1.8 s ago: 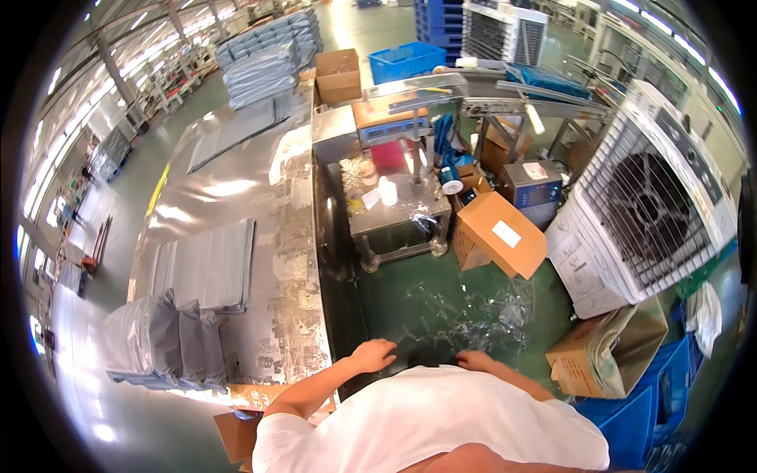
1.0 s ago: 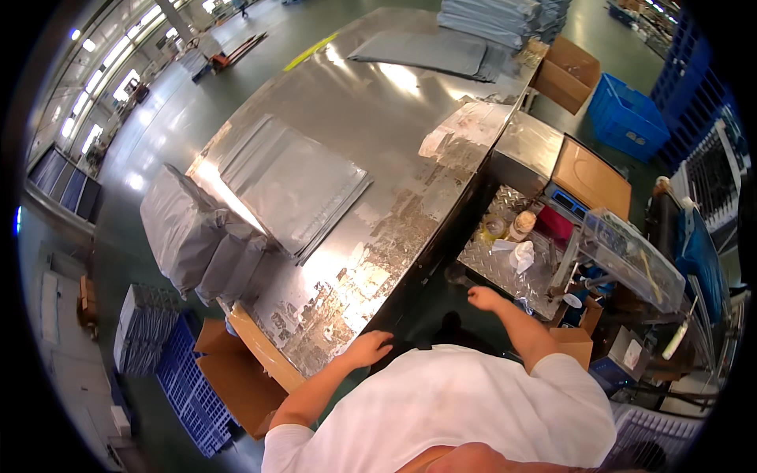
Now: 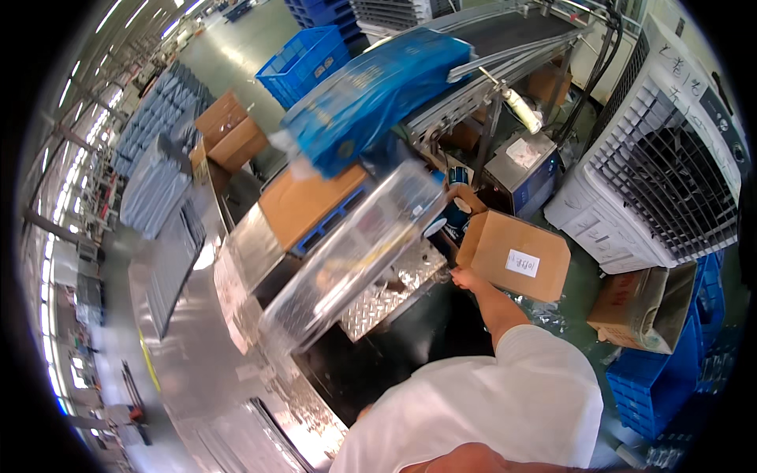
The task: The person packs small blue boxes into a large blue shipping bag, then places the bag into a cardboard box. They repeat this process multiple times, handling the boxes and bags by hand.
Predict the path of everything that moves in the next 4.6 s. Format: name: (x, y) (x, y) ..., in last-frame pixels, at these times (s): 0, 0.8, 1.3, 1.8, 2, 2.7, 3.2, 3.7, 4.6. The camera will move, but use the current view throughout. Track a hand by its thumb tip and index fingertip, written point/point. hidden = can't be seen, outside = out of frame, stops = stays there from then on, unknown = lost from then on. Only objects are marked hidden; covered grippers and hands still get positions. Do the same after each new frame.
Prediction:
blue toilet paper multipack: (373, 97) (373, 97) (373, 97) (373, 97) (373, 97) (284, 190) (169, 353) (207, 359) (153, 381)
left hand: (386, 403)/(383, 395) (415, 380)/(411, 379) (419, 396)/(416, 395) (401, 403)/(400, 400) (391, 420)/(389, 415) (352, 449)/(349, 446) (295, 424)/(295, 422) (260, 394)/(261, 391) (181, 408)/(183, 408)
right hand: (450, 271)/(452, 277) (430, 227)/(444, 235) (441, 224)/(456, 228) (474, 307)/(479, 305) (436, 335)/(441, 332) (258, 238)/(258, 236) (173, 342)/(175, 342) (221, 306)/(227, 310) (164, 343)/(170, 345)

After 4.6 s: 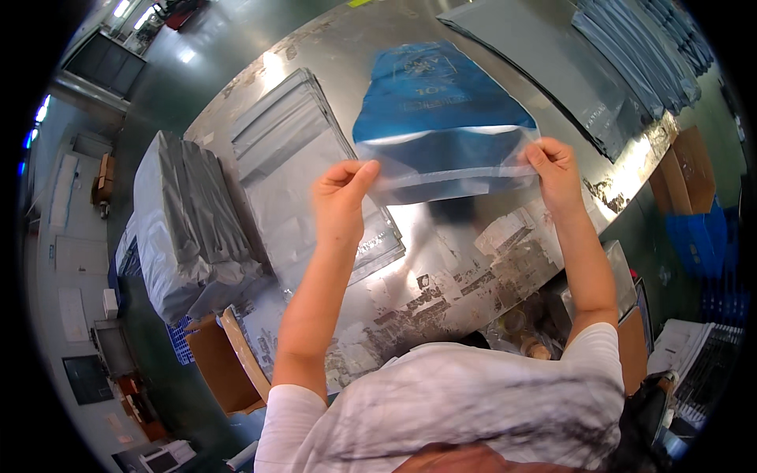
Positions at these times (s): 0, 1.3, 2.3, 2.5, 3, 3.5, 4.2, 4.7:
blue toilet paper multipack: (440, 112) (430, 215) (358, 312) (371, 324) (370, 319) (369, 325) hidden hidden
grey plastic mailer bag: (310, 195) (310, 195) (310, 195) (310, 195) (296, 189) (308, 212) (350, 284) (330, 249)
left hand: (371, 166)/(373, 170) (392, 248)/(375, 215) (306, 326)/(327, 313) (308, 342)/(320, 335) (286, 264)/(288, 262) (292, 278)/(291, 276) (353, 394)/(352, 390) (339, 354)/(338, 364)
right hand: (528, 149)/(522, 159) (485, 237)/(467, 232) (386, 296)/(377, 283) (416, 285)/(409, 299) (367, 213)/(372, 209) (379, 237)/(380, 232) (451, 357)/(454, 351) (450, 339)/(462, 333)

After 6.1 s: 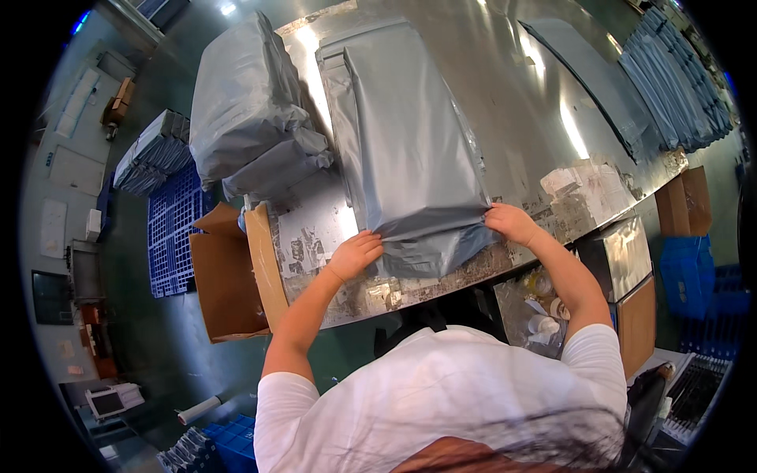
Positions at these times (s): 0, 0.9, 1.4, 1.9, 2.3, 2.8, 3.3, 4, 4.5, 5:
grey plastic mailer bag: (408, 148) (396, 128) (384, 79) (212, 63) (217, 67) (217, 67) (217, 67) (217, 67) (217, 67) hidden
grey plastic mailer bag: hidden hidden (395, 129) (395, 129) (395, 129) (407, 146) (402, 128) (415, 98) (405, 114) (405, 114)
left hand: (372, 253)/(382, 247) (352, 187)/(355, 184) (348, 103)/(327, 83) (156, 114)/(174, 109) (334, 119)/(336, 112) (379, 77)/(375, 78) (360, 40)/(356, 41) (423, 150)/(421, 125) (435, 273)/(452, 258) (427, 433)/(423, 431)
right hand: (498, 226)/(490, 224) (463, 152)/(455, 152) (449, 124)/(433, 124) (243, 52)/(252, 45) (482, 183)/(488, 167) (513, 204)/(526, 187) unknown

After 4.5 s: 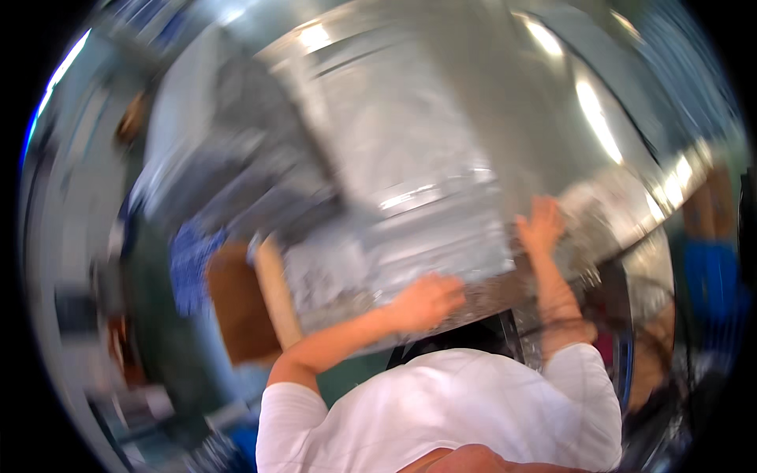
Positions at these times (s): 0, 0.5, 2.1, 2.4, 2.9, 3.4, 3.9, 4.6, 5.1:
empty blue plastic wrapper: hidden hidden (603, 410) (603, 410) (589, 406) (590, 400) (549, 455) (475, 430) (487, 420)
left hand: (443, 311)/(460, 297) (436, 446)/(434, 444) (484, 449)/(492, 450) (535, 440)/(553, 432) (598, 395)/(612, 383) (597, 385)/(603, 378) (490, 467)/(490, 467) (601, 382)/(607, 369) (614, 346)/(618, 342)
right hand: (523, 220)/(541, 199) (539, 192)/(551, 184) (398, 451)/(400, 450) (414, 458)/(415, 455) (399, 445)/(397, 442) (452, 458)/(451, 454) (494, 467)/(497, 456) outside/(414, 470) (424, 471)/(428, 467)

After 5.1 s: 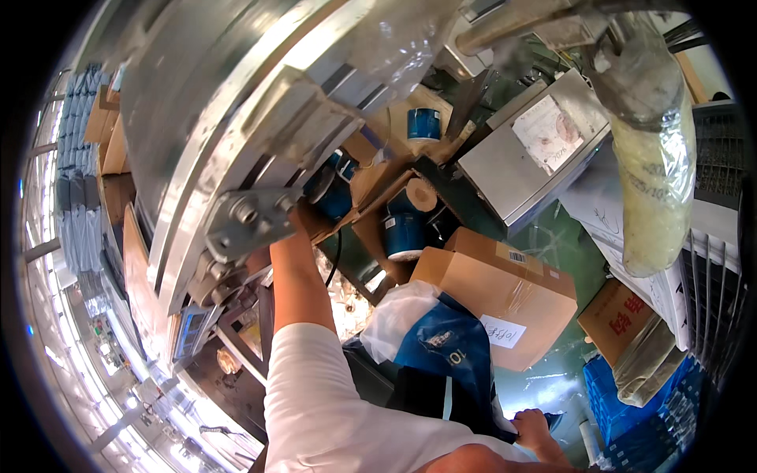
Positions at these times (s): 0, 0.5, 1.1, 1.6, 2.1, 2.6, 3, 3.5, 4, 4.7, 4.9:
blue-wrapped toilet roll: (405, 236) (405, 236) (405, 236) (396, 222) (320, 158) stops
blue-wrapped toilet roll: (416, 197) (416, 197) (416, 197) (416, 197) (416, 197) (416, 197) (416, 197) (403, 209) (373, 245) (321, 201) (321, 201)
empty blue plastic wrapper: (440, 349) (472, 383) (458, 381) (463, 370) (466, 368) (474, 367) (520, 357) (521, 372) (509, 419) (494, 429) (486, 436)
empty blue plastic wrapper: hidden (456, 264) (519, 407) (524, 383) (528, 384) (451, 344) (485, 310) (492, 317) (506, 341) (526, 377) (504, 402)
left hand: (274, 169)/(270, 164) (457, 329)/(463, 314) (396, 256)/(406, 218) (388, 241)/(374, 218) (388, 213)/(390, 208) (338, 203)/(326, 201) (415, 215)/(418, 204) (414, 224)/(415, 211) (371, 265)/(338, 254) (509, 390)/(526, 382) (490, 407)/(496, 398)
right hand: (516, 435)/(512, 428) (532, 403)/(520, 402) (521, 431)/(520, 422) (525, 411)/(521, 398) (529, 403)/(523, 391) (524, 400)/(533, 374) (569, 393)/(574, 378) (544, 406)/(549, 396) (547, 423)/(556, 397) (519, 438)/(534, 409) (508, 429)/(513, 412)

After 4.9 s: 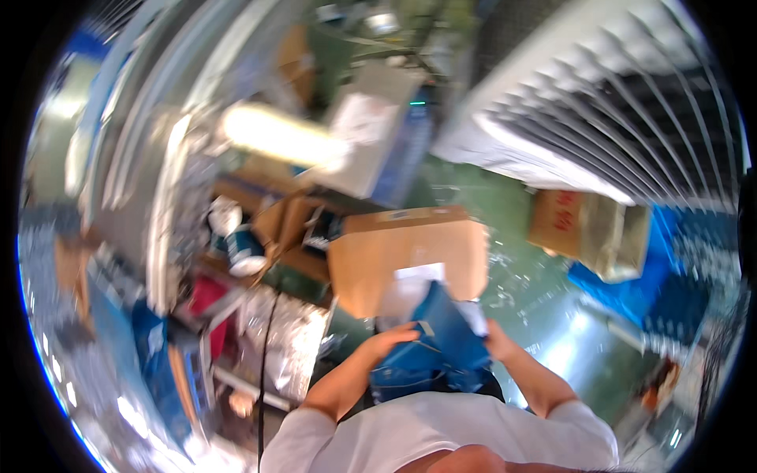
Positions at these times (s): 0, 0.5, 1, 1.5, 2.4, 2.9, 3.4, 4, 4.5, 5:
empty blue plastic wrapper: (428, 355) (631, 295) (683, 293) (660, 292) hidden hidden hidden hidden hidden hidden
empty blue plastic wrapper: (440, 325) (629, 283) (687, 299) hidden hidden hidden hidden hidden hidden hidden
cardboard box with white label: (408, 258) (408, 258) (408, 258) (408, 258) (417, 274) (430, 255) (436, 258) (439, 257) (451, 251) (363, 175)
left hand: (418, 331)/(433, 325) (382, 275)/(384, 270) (420, 340)/(417, 337) (454, 331)/(453, 324) (324, 237)/(315, 235) (355, 232)/(336, 222) (355, 228)/(334, 218) (455, 274)/(438, 266) (453, 333)/(418, 304) (326, 253)/(330, 233)
right hand: (466, 347)/(460, 332) (635, 322)/(660, 295) (660, 316)/(666, 309) (501, 365)/(493, 359) (443, 287)/(446, 261) (430, 265)/(444, 245) (441, 260)/(471, 252) (460, 279)/(471, 257) (449, 333)/(453, 309) (326, 256)/(314, 237)

